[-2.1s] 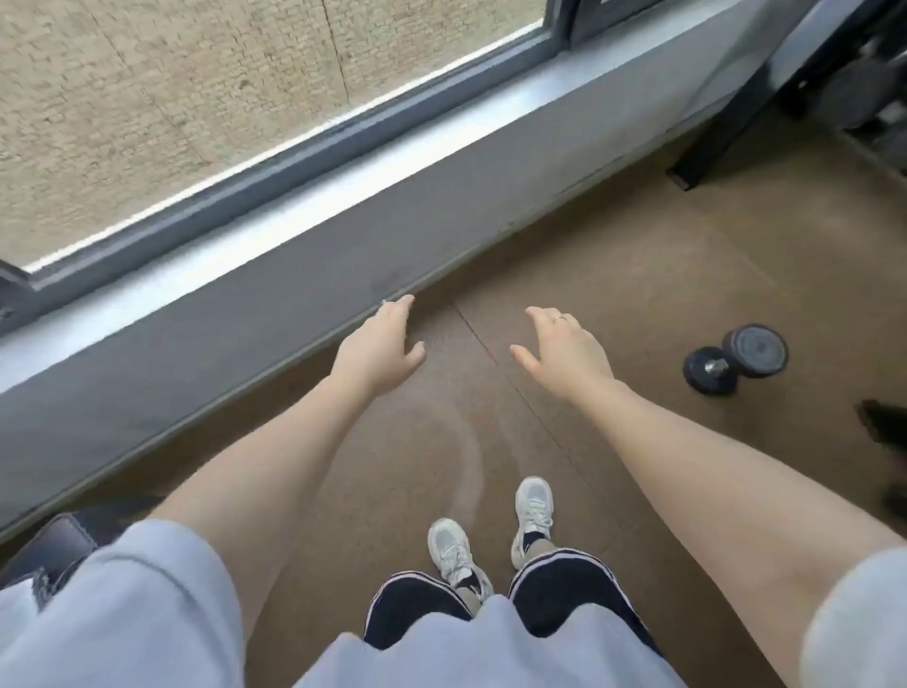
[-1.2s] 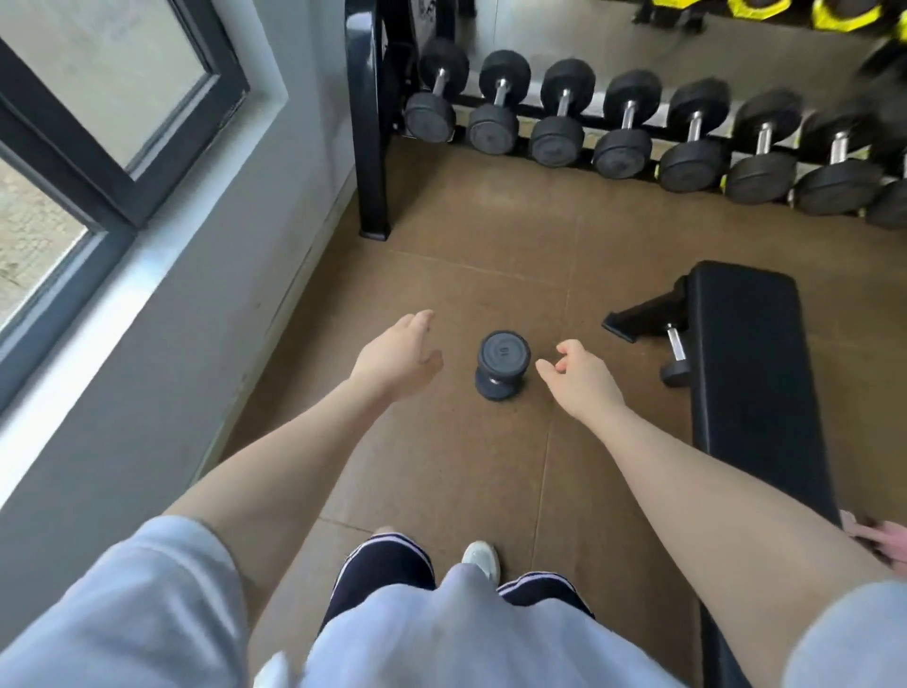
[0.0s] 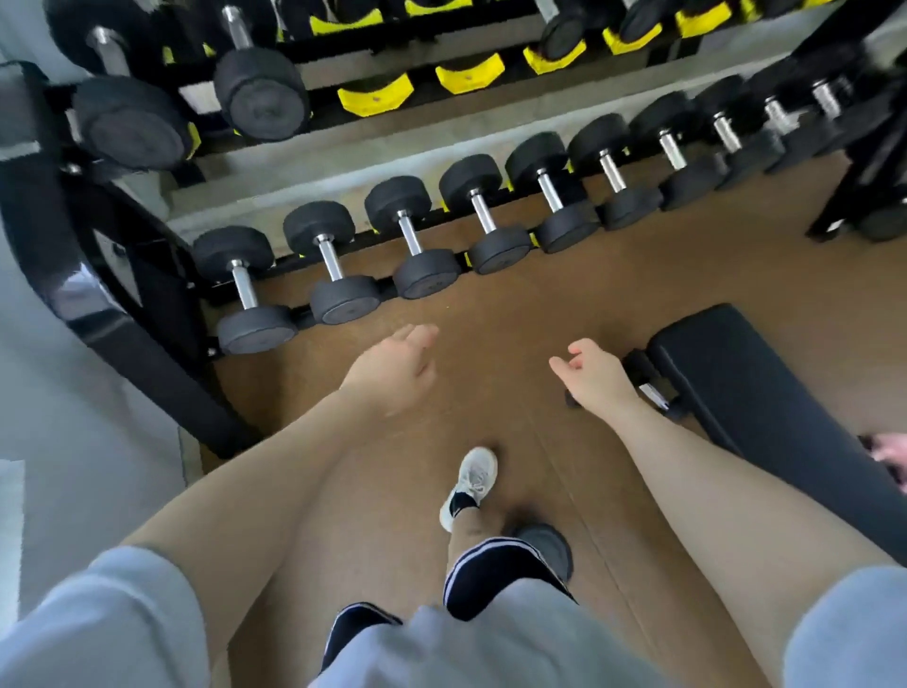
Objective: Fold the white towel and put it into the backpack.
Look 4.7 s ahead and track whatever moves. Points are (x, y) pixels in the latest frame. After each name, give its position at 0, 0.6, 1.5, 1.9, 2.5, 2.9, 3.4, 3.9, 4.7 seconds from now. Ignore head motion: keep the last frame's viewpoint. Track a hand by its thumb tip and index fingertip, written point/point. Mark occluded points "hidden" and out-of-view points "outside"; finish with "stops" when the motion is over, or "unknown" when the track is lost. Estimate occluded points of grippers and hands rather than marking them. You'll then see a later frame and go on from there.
left hand: (427, 359)/(433, 325) (565, 125)/(567, 114) (846, 84)/(858, 81) outside outside outside outside outside outside
right hand: (552, 356)/(568, 348) (632, 191)/(647, 202) (887, 142)/(893, 166) outside outside outside outside outside outside

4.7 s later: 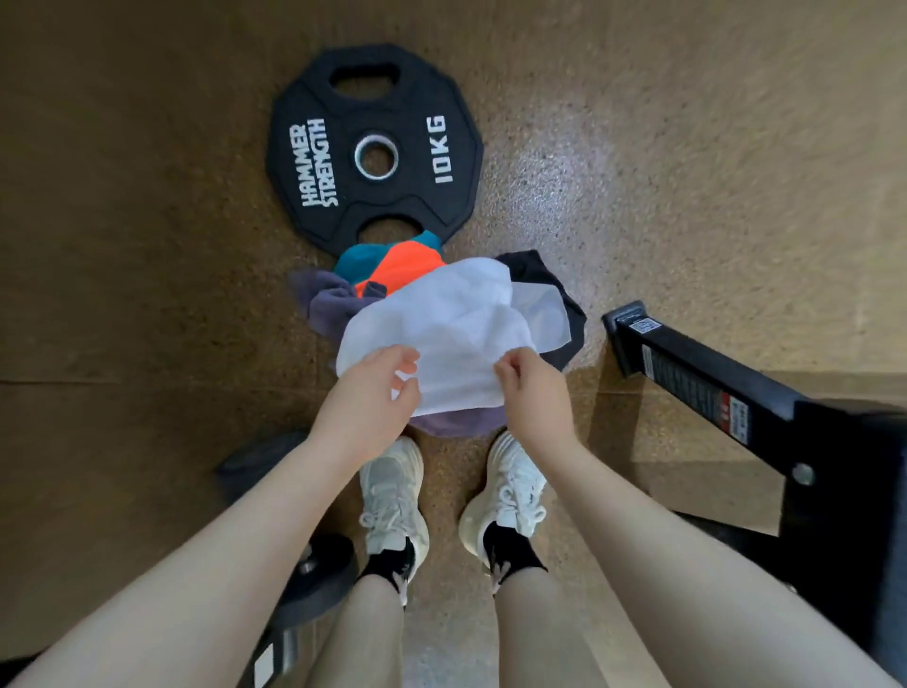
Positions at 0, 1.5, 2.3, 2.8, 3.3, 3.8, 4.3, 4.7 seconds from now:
white towel: (437, 333) hidden hidden outside outside outside outside outside

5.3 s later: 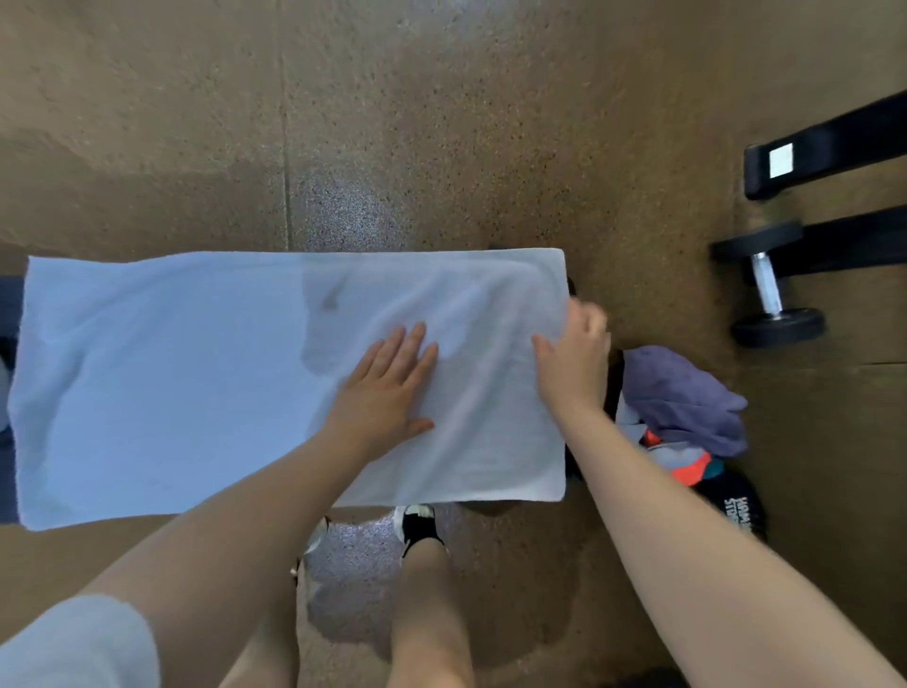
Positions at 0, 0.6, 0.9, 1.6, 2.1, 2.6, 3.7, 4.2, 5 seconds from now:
white towel: (295, 380) (303, 383) (300, 388) (207, 436) (151, 434) outside (301, 394) (324, 386) (310, 364)
left hand: (416, 447)/(420, 352) (442, 457)/(445, 376) (285, 452)/(249, 387) (82, 487)/(83, 490) (9, 513)/(9, 508) outside (401, 537)/(405, 529) (222, 300)/(238, 261) (165, 237)/(172, 207)
right hand: (538, 333)/(567, 299) (551, 420)/(591, 393) (324, 412)/(329, 383) (74, 315)/(43, 303) (55, 266)/(47, 279) outside (463, 293)/(460, 290) (437, 301)/(442, 297) (432, 241)/(434, 223)

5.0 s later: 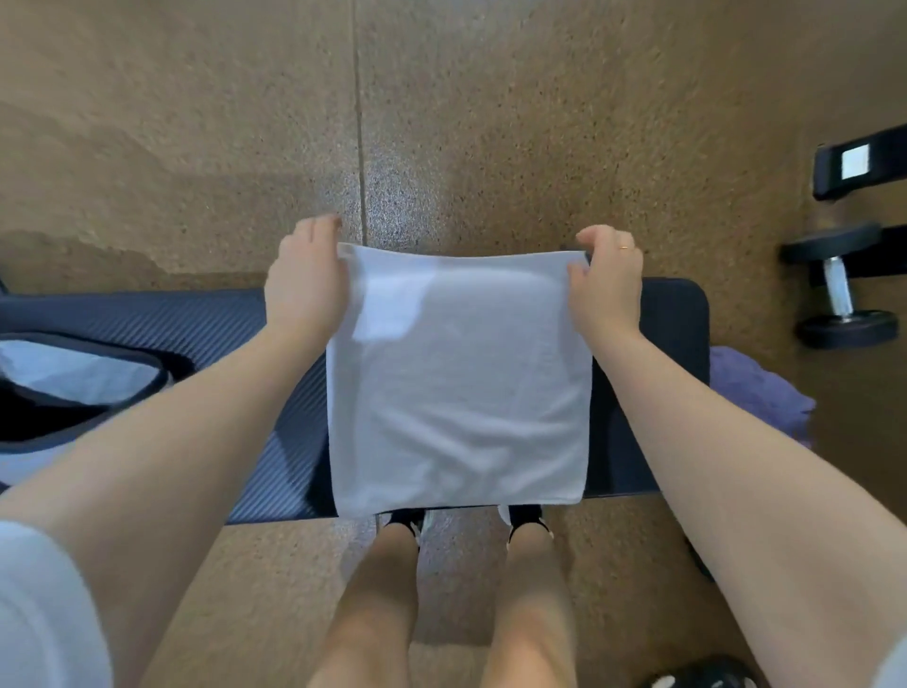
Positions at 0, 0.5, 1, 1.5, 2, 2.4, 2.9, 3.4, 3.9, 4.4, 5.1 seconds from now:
white towel: (461, 380) (460, 387) (459, 393) (454, 391) (451, 394) (456, 391) (465, 405) (447, 338) (456, 329) (453, 327) (449, 354)
left hand: (328, 256)/(329, 225) (372, 463)/(363, 459) (328, 479)/(329, 491) (413, 500)/(414, 446) (324, 504)/(302, 480) (340, 516)/(337, 517) (318, 485)/(318, 472) (318, 294)/(319, 301) (345, 274)/(326, 254) (402, 368)/(397, 321) (346, 386)/(337, 389)
right hand: (583, 259)/(581, 240) (583, 464)/(588, 457) (582, 480)/(576, 494) (425, 498)/(435, 443) (579, 489)/(581, 482) (558, 510)/(558, 504) (627, 476)/(607, 458) (580, 297)/(575, 304) (592, 284)/(601, 289) (472, 361)/(489, 305) (549, 372)/(566, 373)

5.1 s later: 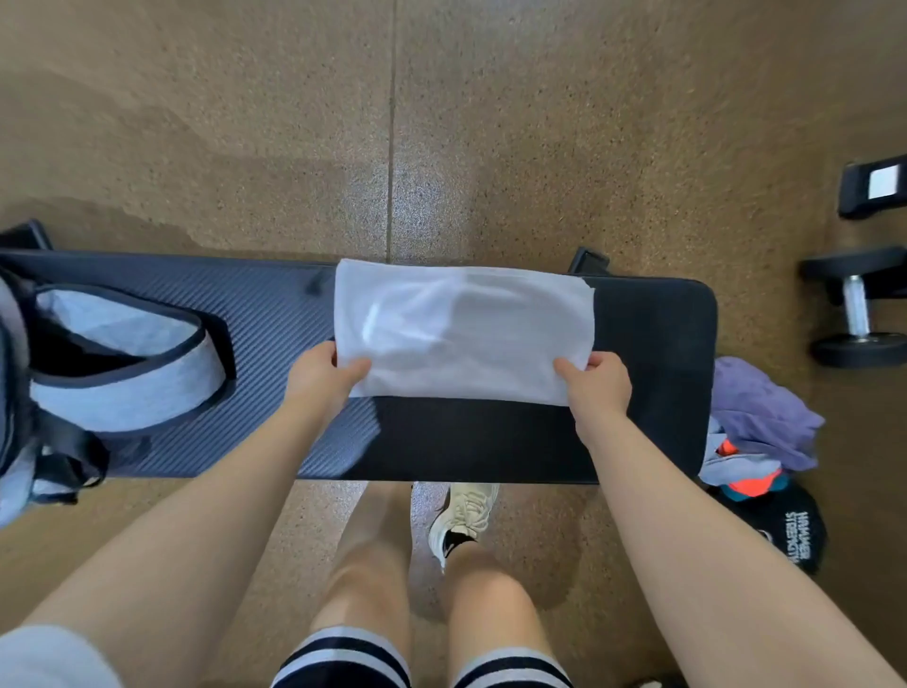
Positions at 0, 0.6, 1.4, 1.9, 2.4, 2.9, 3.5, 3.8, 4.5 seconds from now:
white towel: (463, 333) (461, 429) (404, 440) (392, 437) (366, 437) (386, 424) (376, 431) (391, 424) (275, 454)
left hand: (365, 355)/(357, 358) (500, 458)/(510, 392) (420, 401)/(427, 393) (382, 416)/(368, 384) (345, 419)/(346, 416) (438, 429)/(431, 398) (409, 487)/(417, 441) (413, 466)/(399, 421) (269, 410)/(274, 411)
right hand: (558, 358)/(574, 361) (554, 409)/(556, 408) (414, 429)/(437, 372) (431, 464)/(446, 387) (411, 456)/(426, 381) (457, 430)/(465, 364) (425, 385)/(404, 340) (465, 436)/(419, 395) (327, 381)/(356, 365)

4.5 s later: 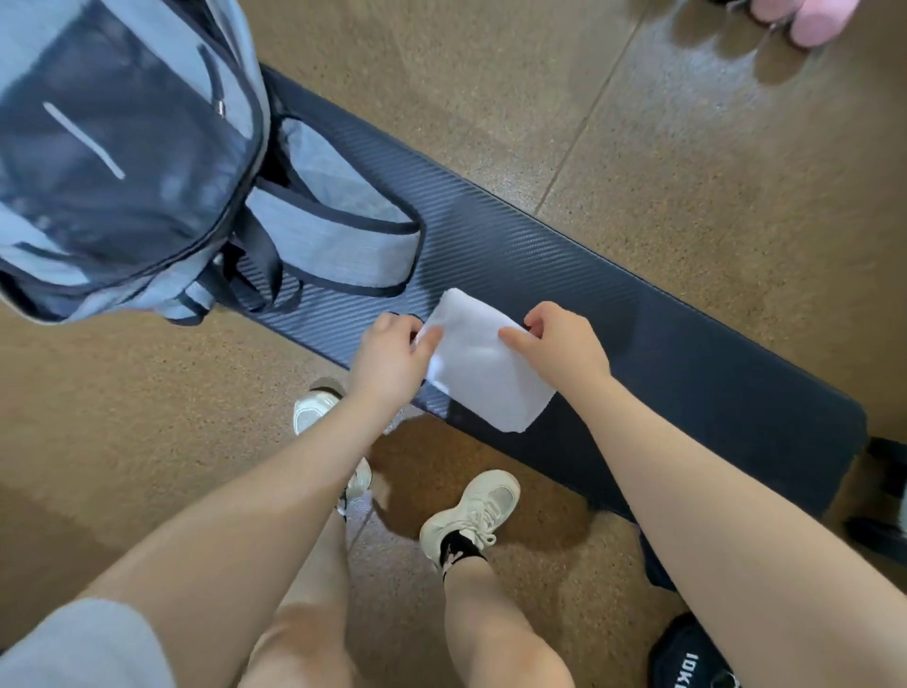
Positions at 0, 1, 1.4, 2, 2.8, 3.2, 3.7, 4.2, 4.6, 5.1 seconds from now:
white towel: (485, 360) (446, 348) stops
gray and black backpack: (120, 149) (7, 100) outside outside outside (5, 81) outside outside (83, 125) outside
left hand: (436, 324)/(424, 329) (223, 239)/(210, 172) (135, 206)/(165, 179) (204, 139)/(167, 139) outside (139, 151)/(147, 91) outside outside outside outside
right hand: (502, 323)/(523, 324) (306, 215)/(318, 203) (257, 188)/(265, 169) (254, 191)/(244, 169) (239, 110)/(283, 139) (251, 104)/(267, 77) outside outside outside outside

